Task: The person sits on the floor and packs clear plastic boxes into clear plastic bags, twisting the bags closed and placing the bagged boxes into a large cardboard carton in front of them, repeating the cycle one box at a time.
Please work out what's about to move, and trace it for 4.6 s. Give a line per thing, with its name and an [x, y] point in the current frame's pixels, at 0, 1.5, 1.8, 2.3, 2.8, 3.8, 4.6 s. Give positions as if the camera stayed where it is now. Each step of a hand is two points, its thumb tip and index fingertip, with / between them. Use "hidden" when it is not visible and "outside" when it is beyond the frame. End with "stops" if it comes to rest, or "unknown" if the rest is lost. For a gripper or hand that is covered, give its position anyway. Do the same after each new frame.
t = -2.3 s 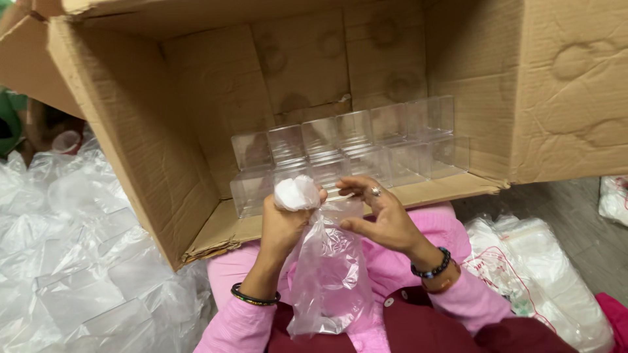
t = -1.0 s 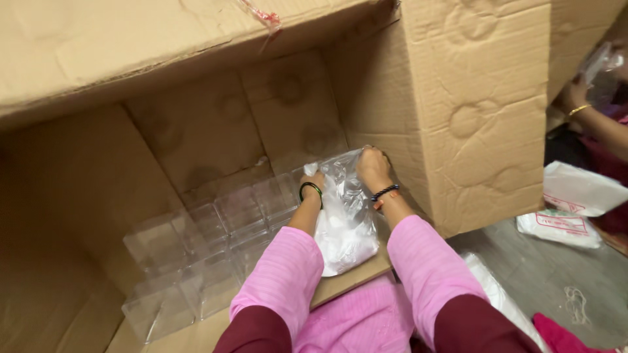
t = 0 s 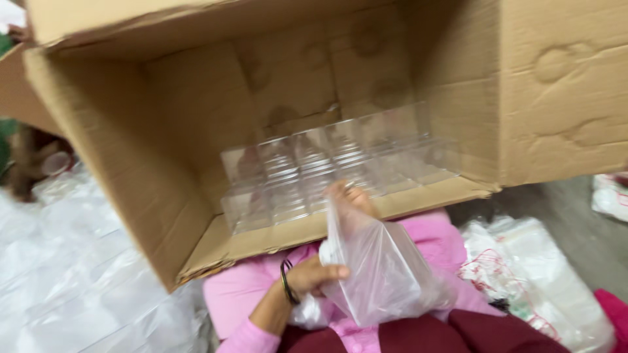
bunch of folded plastic bags: [312, 306] [191, 288] [196, 287] [173, 214] [240, 149] [265, 229] [247, 220]
clear plastic box: [242, 165] [242, 165] [242, 163] [296, 209] [297, 215] hidden hidden
clear plastic box: [312, 147] [312, 147] [312, 147] [312, 147] [337, 138] [387, 186] [381, 176]
clear plastic box: [378, 130] [378, 130] [378, 130] [378, 130] [378, 130] [378, 130] [342, 171]
left hand: [342, 271]/[348, 267] [236, 235]/[220, 239] [237, 235]/[228, 238] [238, 160]/[227, 158] [302, 145]/[293, 127] [326, 206]/[316, 175] [269, 216]/[256, 199]
right hand: [335, 200]/[330, 204] [218, 173]/[229, 146] [228, 165]/[230, 140] [291, 212]/[294, 187] [319, 146]/[317, 112] [374, 177]/[365, 157] [347, 161]/[351, 134]

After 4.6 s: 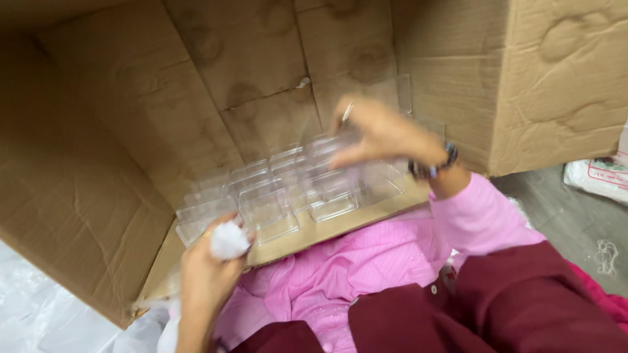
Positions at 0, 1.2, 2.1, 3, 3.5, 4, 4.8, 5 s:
bunch of folded plastic bags: [226, 245] [213, 285] [276, 250] [296, 284] [276, 276] [280, 295] [280, 227] [280, 240]
clear plastic bag: hidden hidden hidden hidden [316, 287] [319, 312] [324, 269] [316, 271]
clear plastic box: hidden hidden hidden [315, 251] [315, 251] [315, 251] [315, 216] [312, 237]
clear plastic box: hidden [382, 181] [372, 212] stops
left hand: [253, 237]/[234, 215] [169, 238]/[183, 231] [263, 247]/[259, 224] [301, 277]/[298, 264] [303, 268]/[294, 263] [304, 289]/[312, 282] [279, 211]/[286, 205] [283, 219]/[286, 212]
right hand: [340, 163]/[344, 128] [374, 188]/[397, 151] [317, 260]/[304, 250] [328, 247]/[325, 244] [328, 251]/[323, 251] [338, 252]/[339, 261] [344, 196]/[343, 205] [340, 215]/[344, 226]

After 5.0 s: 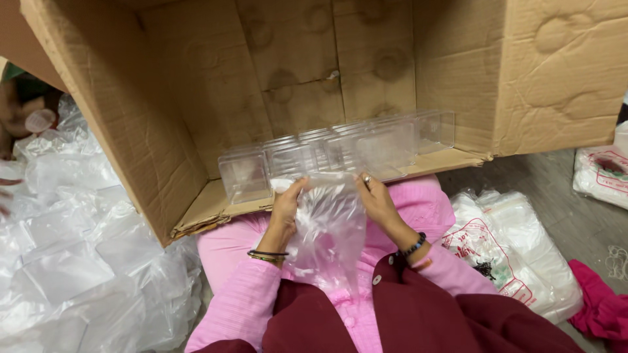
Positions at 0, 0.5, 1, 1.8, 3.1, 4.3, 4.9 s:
bunch of folded plastic bags: [299, 201] [274, 270] [108, 258] [260, 229] [345, 202] [94, 283] [230, 231]
clear plastic bag: [329, 230] [347, 235] [66, 211] hidden hidden hidden hidden
clear plastic bag: hidden hidden hidden hidden [366, 168] [55, 233] hidden
clear plastic box: [329, 196] [331, 242] [64, 212] hidden hidden hidden hidden
clear plastic box: [386, 152] [386, 152] [386, 152] [386, 152] [374, 153] [48, 236] hidden
left hand: [304, 181]/[307, 179] [288, 286]/[296, 250] [95, 207]/[50, 225] [269, 214]/[260, 196] [353, 143]/[356, 143] outside/[26, 268] [210, 219]/[216, 191]
right hand: [356, 180]/[358, 191] [307, 205]/[309, 213] [308, 201]/[314, 203] [277, 200]/[274, 198] [402, 127]/[406, 141] [330, 188]/[328, 193] [255, 241]/[246, 203]

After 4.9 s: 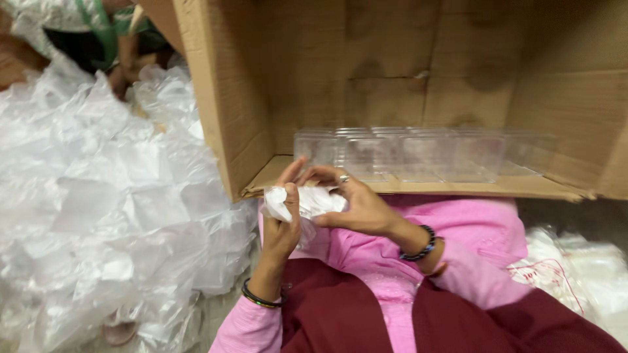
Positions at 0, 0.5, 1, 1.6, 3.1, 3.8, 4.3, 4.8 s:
bunch of folded plastic bags: [304, 203] [313, 211] [312, 216] [293, 208] [194, 223] [277, 207] [305, 213] [268, 252]
clear plastic bag: hidden hidden [340, 233] [312, 216] [132, 153] hidden hidden hidden
clear plastic box: [316, 152] [316, 152] [316, 152] [314, 161] [129, 153] hidden hidden hidden
left hand: [291, 186]/[299, 163] [332, 195]/[322, 203] [329, 199]/[323, 212] [281, 152]/[284, 150] [142, 169]/[149, 177] [282, 192]/[275, 173] [311, 196]/[305, 197] [290, 245]/[302, 244]
right hand: [324, 218]/[324, 180] [349, 195]/[345, 193] [360, 190]/[355, 199] [341, 159]/[343, 151] [314, 210]/[316, 206] [307, 187]/[303, 180] [335, 192]/[333, 199] [371, 212]/[372, 216]

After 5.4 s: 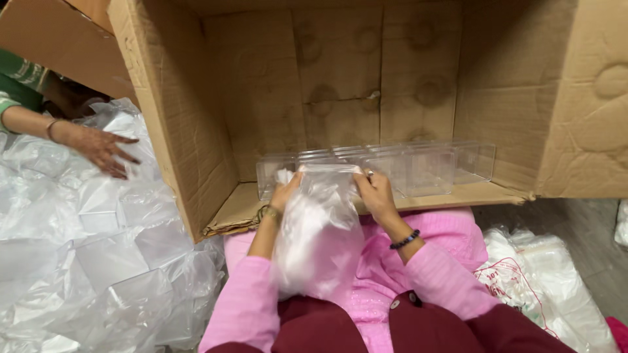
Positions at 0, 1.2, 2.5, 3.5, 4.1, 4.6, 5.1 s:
bunch of folded plastic bags: [299, 221] [107, 270] [281, 253] [298, 250] [325, 214] [321, 247] [188, 254]
clear plastic bag: [322, 235] [62, 211] hidden hidden hidden hidden hidden
clear plastic bag: hidden hidden [319, 258] [345, 260] [355, 189] [338, 197] [128, 167]
clear plastic box: [329, 181] [60, 212] hidden hidden hidden hidden hidden
clear plastic box: [385, 169] [385, 169] [385, 169] [385, 169] [373, 182] [346, 200] [127, 168]
left hand: [303, 169]/[307, 170] [70, 215]/[43, 237] [303, 229]/[301, 241] [315, 227]/[326, 218] [333, 182]/[335, 188] [348, 203]/[348, 210] [101, 190]/[110, 192]
right hand: [355, 173]/[354, 187] [320, 214]/[321, 214] [336, 226]/[331, 229] [397, 222]/[397, 225] [396, 169]/[394, 182] [379, 181]/[374, 184] [374, 194]/[376, 190]

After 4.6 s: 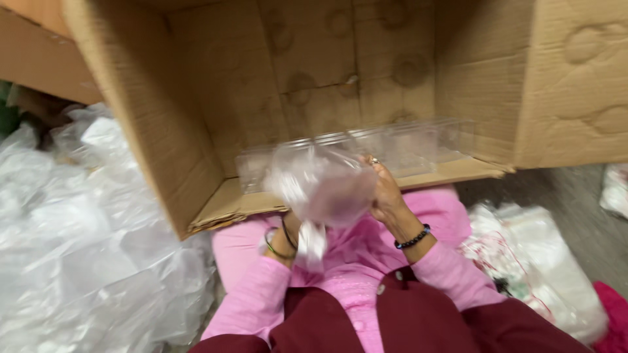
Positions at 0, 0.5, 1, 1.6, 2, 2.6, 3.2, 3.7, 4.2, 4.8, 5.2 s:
bunch of folded plastic bags: [309, 235] [177, 252] [165, 235] [289, 222] [303, 229] [381, 197] [331, 222] [147, 288] [36, 300] [227, 287] [227, 282]
clear plastic bag: [322, 184] [108, 171] [58, 205] [58, 205] [58, 205] hidden hidden hidden hidden hidden hidden
clear plastic bag: hidden hidden hidden hidden [325, 249] [401, 164] [358, 185] [126, 208] [68, 212] stops
clear plastic box: [329, 186] [106, 171] [58, 205] [58, 205] [58, 205] hidden hidden hidden hidden hidden hidden
clear plastic box: [410, 152] [410, 152] [410, 152] [410, 152] [410, 152] [407, 151] [363, 176] [125, 208] [68, 212] stops
clear plastic box: [255, 169] [255, 169] [255, 169] [255, 169] [255, 169] [255, 169] [255, 169] [255, 169] [260, 169] [305, 173] [305, 173]
left hand: [333, 189]/[334, 196] [82, 195]/[92, 197] [130, 205]/[120, 190] [302, 208]/[290, 216] [311, 203]/[317, 210] [393, 138]/[387, 144] [353, 196]/[363, 200] [86, 243]/[105, 248] [13, 244]/outside [267, 228]/[264, 235] [264, 231]/[261, 241]
right hand: [362, 165]/[357, 168] [358, 178]/[360, 174] [342, 178]/[342, 174] [324, 198]/[324, 205] [346, 191]/[343, 201] [444, 126]/[429, 133] [398, 165]/[386, 166] [269, 177]/[271, 161] [256, 183]/[252, 146] [265, 162]/[270, 131] [281, 166]/[287, 145]

